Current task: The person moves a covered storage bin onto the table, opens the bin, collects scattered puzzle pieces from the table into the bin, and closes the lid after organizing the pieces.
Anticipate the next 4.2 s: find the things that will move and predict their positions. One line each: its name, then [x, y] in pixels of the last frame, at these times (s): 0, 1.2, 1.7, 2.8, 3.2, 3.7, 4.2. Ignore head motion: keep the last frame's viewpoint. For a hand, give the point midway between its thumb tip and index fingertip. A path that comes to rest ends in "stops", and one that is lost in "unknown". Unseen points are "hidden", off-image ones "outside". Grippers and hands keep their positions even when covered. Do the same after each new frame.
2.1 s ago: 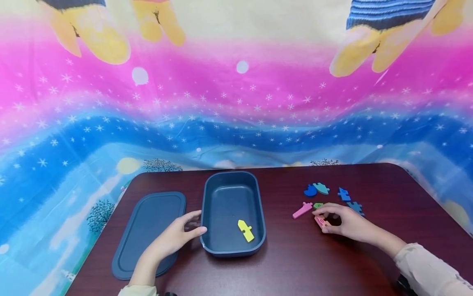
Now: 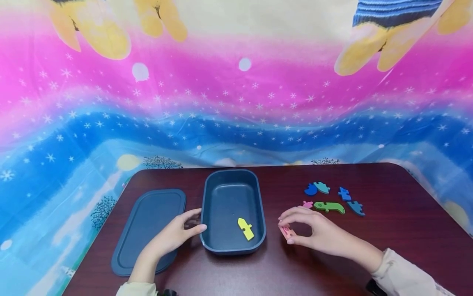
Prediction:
pink and orange puzzle piece: [287, 234] [252, 230] [242, 231] [235, 226] [234, 228] [235, 228] [234, 235]
right hand: [286, 235] [250, 232] [240, 232] [233, 228] stops

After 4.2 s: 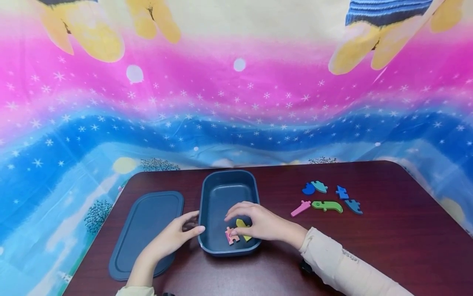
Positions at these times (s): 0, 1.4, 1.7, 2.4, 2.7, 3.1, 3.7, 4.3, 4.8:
right hand: [230, 229] [272, 210] [283, 208] [298, 206] [301, 207] [305, 206] [304, 202] stops

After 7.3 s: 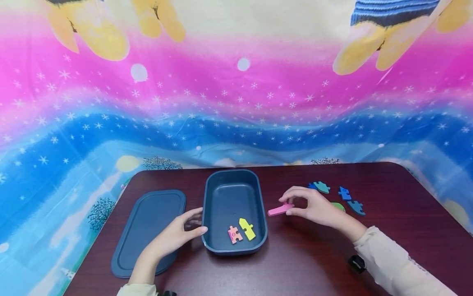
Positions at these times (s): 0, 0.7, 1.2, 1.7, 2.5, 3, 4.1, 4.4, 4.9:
long pink puzzle piece: [280, 210] [262, 207] [248, 206] [240, 208] [231, 209] [229, 209] [236, 214] stops
right hand: [285, 208] [266, 206] [253, 206] [244, 207] [236, 207] stops

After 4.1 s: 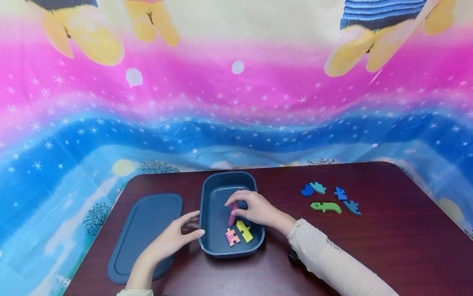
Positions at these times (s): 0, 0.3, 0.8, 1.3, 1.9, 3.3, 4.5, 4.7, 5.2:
right hand: [230, 210] [232, 209] [233, 209] [238, 211] [256, 210] [303, 208] [330, 210] [333, 209] [335, 206]

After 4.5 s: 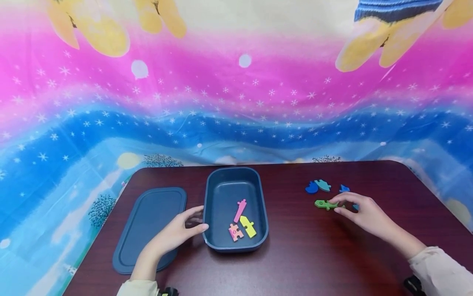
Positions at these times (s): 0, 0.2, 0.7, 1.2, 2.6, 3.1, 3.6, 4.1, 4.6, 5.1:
green puzzle piece: [327, 205] [327, 205] [327, 205] [329, 205] [329, 204] [327, 206] [326, 207] [324, 210] [320, 213] [314, 216]
right hand: [336, 208] [338, 208] [341, 205] [340, 204] [334, 205] [332, 205] [331, 207] [329, 211] [324, 215] [319, 217]

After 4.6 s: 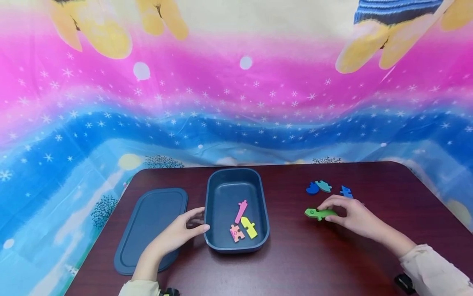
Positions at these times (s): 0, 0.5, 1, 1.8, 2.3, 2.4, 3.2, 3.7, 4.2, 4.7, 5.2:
green puzzle piece: [321, 214] [315, 216] [308, 218] [294, 213] [284, 210] [282, 209] [265, 209] [251, 214] [244, 211] [242, 205] [240, 200]
right hand: [325, 216] [319, 218] [313, 220] [298, 216] [289, 213] [288, 212] [270, 211] [256, 217] [248, 214] [245, 208] [243, 202]

